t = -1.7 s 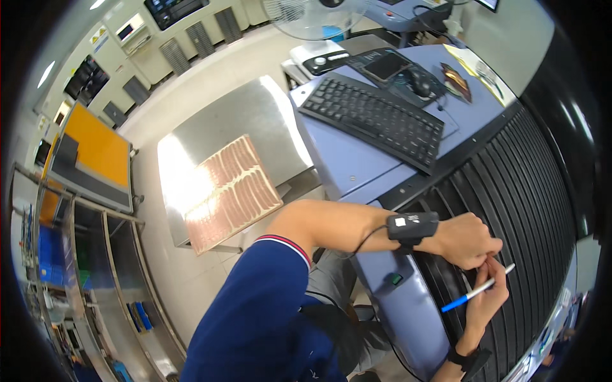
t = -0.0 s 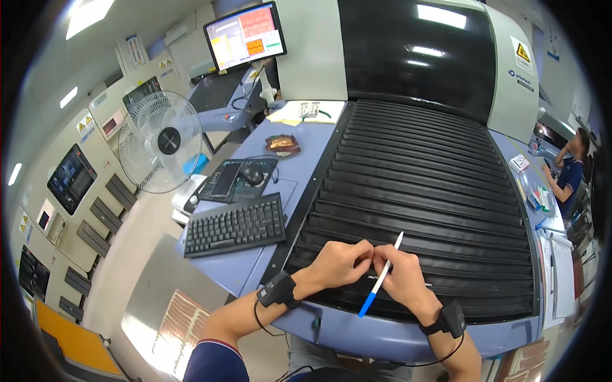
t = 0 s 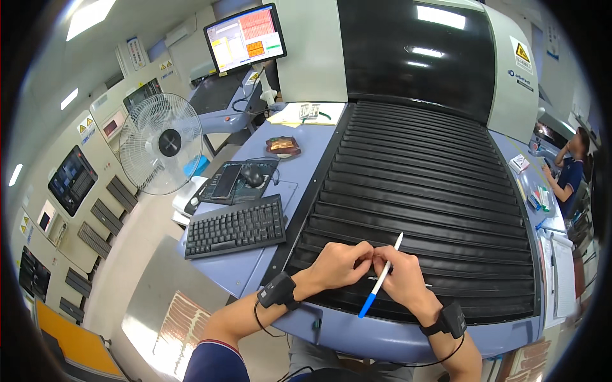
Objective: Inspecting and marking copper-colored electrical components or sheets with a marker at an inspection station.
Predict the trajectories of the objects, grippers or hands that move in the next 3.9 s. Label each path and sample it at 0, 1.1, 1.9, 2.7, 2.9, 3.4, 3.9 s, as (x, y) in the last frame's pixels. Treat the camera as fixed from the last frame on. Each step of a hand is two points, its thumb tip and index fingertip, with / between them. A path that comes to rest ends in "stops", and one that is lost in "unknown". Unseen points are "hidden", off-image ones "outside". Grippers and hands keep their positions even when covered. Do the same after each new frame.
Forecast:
white marker with blue cap: (381, 277) (404, 253) (409, 244) (471, 320) (470, 312) (464, 314) (478, 314)
copper patterned sheet: hidden (404, 120) (395, 193) (362, 269) stops
left hand: (369, 261)/(369, 255) (343, 224)/(338, 222) (330, 210)/(322, 197) (249, 303)/(239, 275) (247, 302)/(236, 276) (242, 302)/(228, 272) (244, 302)/(231, 275)
right hand: (379, 264)/(376, 255) (403, 236)/(404, 225) (398, 244)/(409, 229) (449, 302)/(443, 300) (442, 303)/(439, 302) (437, 305)/(436, 309) (446, 308)/(443, 312)

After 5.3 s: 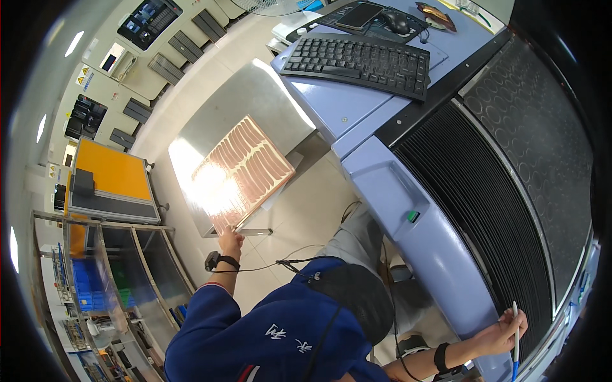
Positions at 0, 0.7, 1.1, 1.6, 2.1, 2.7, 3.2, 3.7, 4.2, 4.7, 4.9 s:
white marker with blue cap: (516, 342) outside outside outside hidden (515, 200) (490, 187) (506, 198) (516, 230) (530, 248) (526, 248)
copper patterned sheet: (239, 175) (244, 169) (253, 151) hidden hidden (258, 167) stops
copper patterned sheet: outside outside outside hidden hidden (552, 160) (538, 144) (546, 149) (570, 108) hidden hidden
left hand: (230, 223)/(237, 228) (284, 182)/(277, 173) (282, 170)/(283, 152) (289, 169)/(285, 161) (290, 170)/(290, 163) (300, 118)/(302, 103) (331, 83)/(330, 65) (453, 125)/(454, 119) (500, 198)/(506, 192) (497, 213)/(507, 207) (493, 217)/(501, 212)
right hand: (521, 318)/(518, 310) outside outside outside unknown

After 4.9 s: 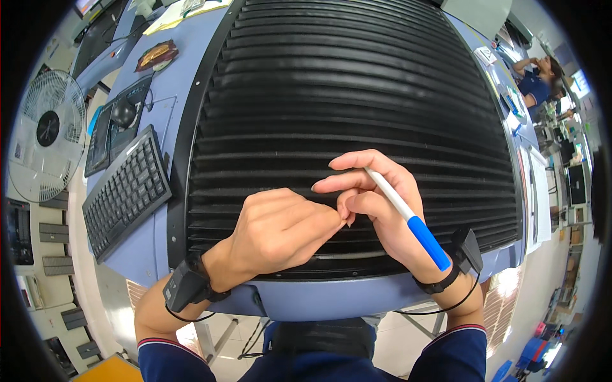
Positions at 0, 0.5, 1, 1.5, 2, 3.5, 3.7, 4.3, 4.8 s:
white marker with blue cap: (407, 215) (359, 196) (382, 196) (507, 267) hidden hidden hidden hidden hidden
left hand: (335, 222)/(337, 216) (317, 219)/(319, 209) (330, 228)/(337, 224) (302, 251)/(299, 239) unknown
right hand: (352, 198)/(335, 161) (331, 193)/(306, 172) (336, 194)/(316, 180) (497, 190)/(507, 157) unknown

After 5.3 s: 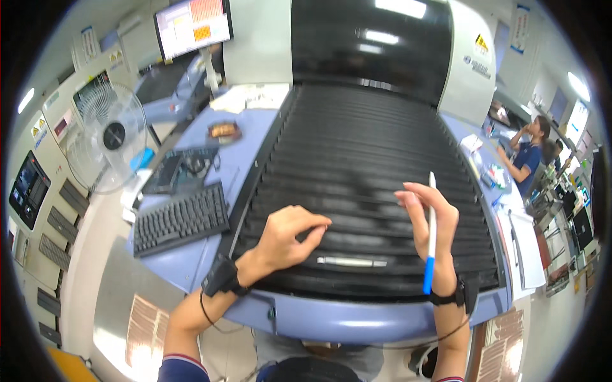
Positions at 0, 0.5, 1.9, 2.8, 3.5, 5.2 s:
white marker with blue cap: (431, 234) (407, 244) (398, 224) (431, 229) (375, 247) (223, 246)
copper patterned sheet: hidden hidden (334, 131) (413, 123) (341, 172) (337, 174)
left hand: (321, 232)/(328, 225) (333, 334)/(363, 297) (291, 201)/(283, 180) (328, 240)/(332, 201) (288, 224)/(272, 199) (176, 252)/(161, 246)
right hand: (409, 196)/(409, 184) (394, 213)/(392, 207) (392, 209)/(390, 195) (411, 190)/(402, 183) (360, 237)/(368, 219) (245, 229)/(233, 201)

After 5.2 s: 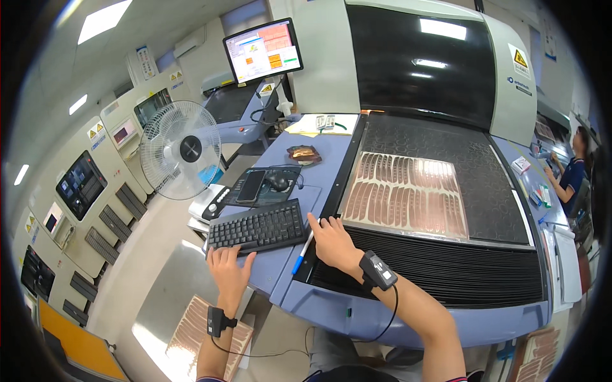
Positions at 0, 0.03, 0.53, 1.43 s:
slim white craft knife: (413, 286) (413, 286) (413, 286) (417, 272)
left hand: (255, 255)/(241, 248) (255, 255)/(243, 249) (393, 253)/(391, 252) (402, 291)/(399, 283)
right hand: (323, 239)/(314, 214) (325, 240)/(316, 215) (429, 290)/(425, 280) (416, 260)/(416, 249)

